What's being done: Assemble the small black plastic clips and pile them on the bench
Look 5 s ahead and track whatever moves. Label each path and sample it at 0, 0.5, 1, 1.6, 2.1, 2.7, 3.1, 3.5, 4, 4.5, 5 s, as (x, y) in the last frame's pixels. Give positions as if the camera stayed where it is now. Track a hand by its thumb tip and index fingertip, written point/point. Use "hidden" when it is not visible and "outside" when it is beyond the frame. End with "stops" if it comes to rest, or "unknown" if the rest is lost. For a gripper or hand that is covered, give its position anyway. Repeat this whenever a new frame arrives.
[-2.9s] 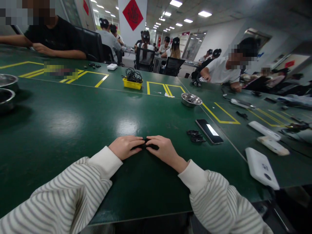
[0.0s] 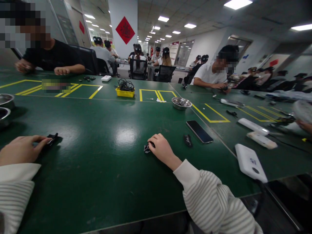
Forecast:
black plastic clip: (148, 148) (143, 154) (135, 147) (128, 143) (131, 159) (129, 158) (130, 157) (134, 157) (134, 158) (133, 157) (133, 155)
right hand: (149, 143)/(147, 143) (144, 159)/(142, 147) (138, 157)/(139, 145) (141, 155)/(142, 146) (150, 159)/(149, 160) (135, 160)/(134, 160) (136, 159)/(135, 160) (136, 160)/(135, 160) (144, 148)/(146, 147) (152, 155)/(151, 155) (138, 155)/(138, 155)

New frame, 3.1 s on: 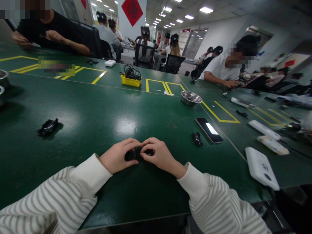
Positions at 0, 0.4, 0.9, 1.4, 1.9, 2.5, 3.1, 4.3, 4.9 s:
right hand: (142, 155)/(141, 156) (142, 155)/(141, 156) (151, 143)/(153, 142) (159, 151)/(158, 151) (145, 150)/(144, 150) (144, 151)/(143, 152) (150, 141)/(150, 141) (155, 145)/(155, 146) (147, 149)/(146, 151)

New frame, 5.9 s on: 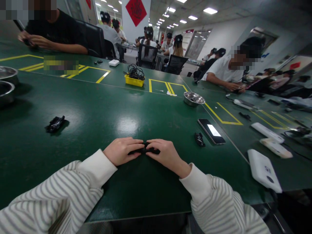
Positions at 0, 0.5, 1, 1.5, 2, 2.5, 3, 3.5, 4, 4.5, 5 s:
black plastic clip: (145, 149) (121, 145) (71, 132) (69, 130) (66, 128) stops
black plastic clip: (199, 139) (199, 139) (199, 139) (189, 138) (179, 138) (151, 138) (152, 135) (145, 131) (146, 150) stops
left hand: (139, 152)/(144, 147) (117, 149)/(122, 142) (68, 140)/(71, 131) unknown
right hand: (149, 153)/(147, 150) (126, 147)/(124, 145) (86, 141)/(82, 133) (185, 129)/(182, 127) (180, 132)/(175, 130) (155, 137)/(152, 131) (151, 145)/(152, 136) (157, 139)/(157, 135) (165, 147)/(165, 148) (154, 146)/(152, 146) (147, 151)/(147, 152)

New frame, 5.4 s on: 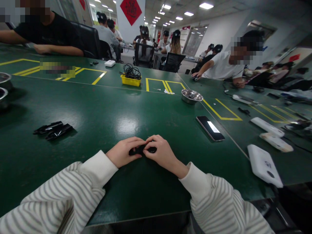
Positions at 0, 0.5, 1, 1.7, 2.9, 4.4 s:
right hand: (146, 151)/(145, 152) (151, 144)/(150, 144) (162, 145)/(161, 146) (148, 150)/(147, 151) stops

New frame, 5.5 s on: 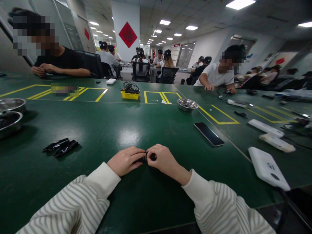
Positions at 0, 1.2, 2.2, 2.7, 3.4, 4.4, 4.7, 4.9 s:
black plastic clip: (56, 145) (56, 145) (116, 142) (142, 141) (149, 143) (144, 159) stops
black plastic clip: (146, 157) (100, 156) (70, 154) stops
left hand: (141, 162)/(146, 156) (98, 164)/(104, 155) unknown
right hand: (149, 159)/(148, 160) (106, 159)/(103, 156) (129, 151)/(124, 146) (147, 149)/(146, 139) (151, 151)/(149, 141) (156, 147)/(155, 147) (158, 147)/(158, 148) (158, 148)/(158, 146)

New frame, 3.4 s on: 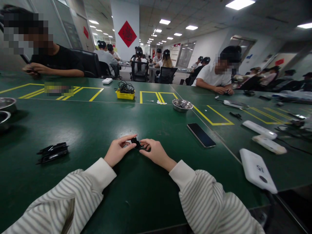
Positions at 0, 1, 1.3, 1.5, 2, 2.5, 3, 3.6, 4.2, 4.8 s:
black plastic clip: (136, 144) (131, 161) (131, 161) (132, 160) (133, 161) (132, 160) stops
left hand: (136, 145)/(137, 136) (130, 164)/(134, 156) (132, 165)/(136, 156) (132, 165)/(136, 156) (134, 165)/(138, 157) (133, 164)/(138, 156) (133, 166)/(136, 157) (133, 164)/(139, 157) stops
right hand: (140, 152)/(139, 142) (146, 148)/(145, 148) (148, 148)/(148, 149) (148, 149)/(148, 147) (154, 152)/(154, 154) (142, 152)/(142, 152) (136, 160)/(135, 160) (136, 160)/(136, 161) (152, 150)/(152, 151) (137, 158)/(137, 159)

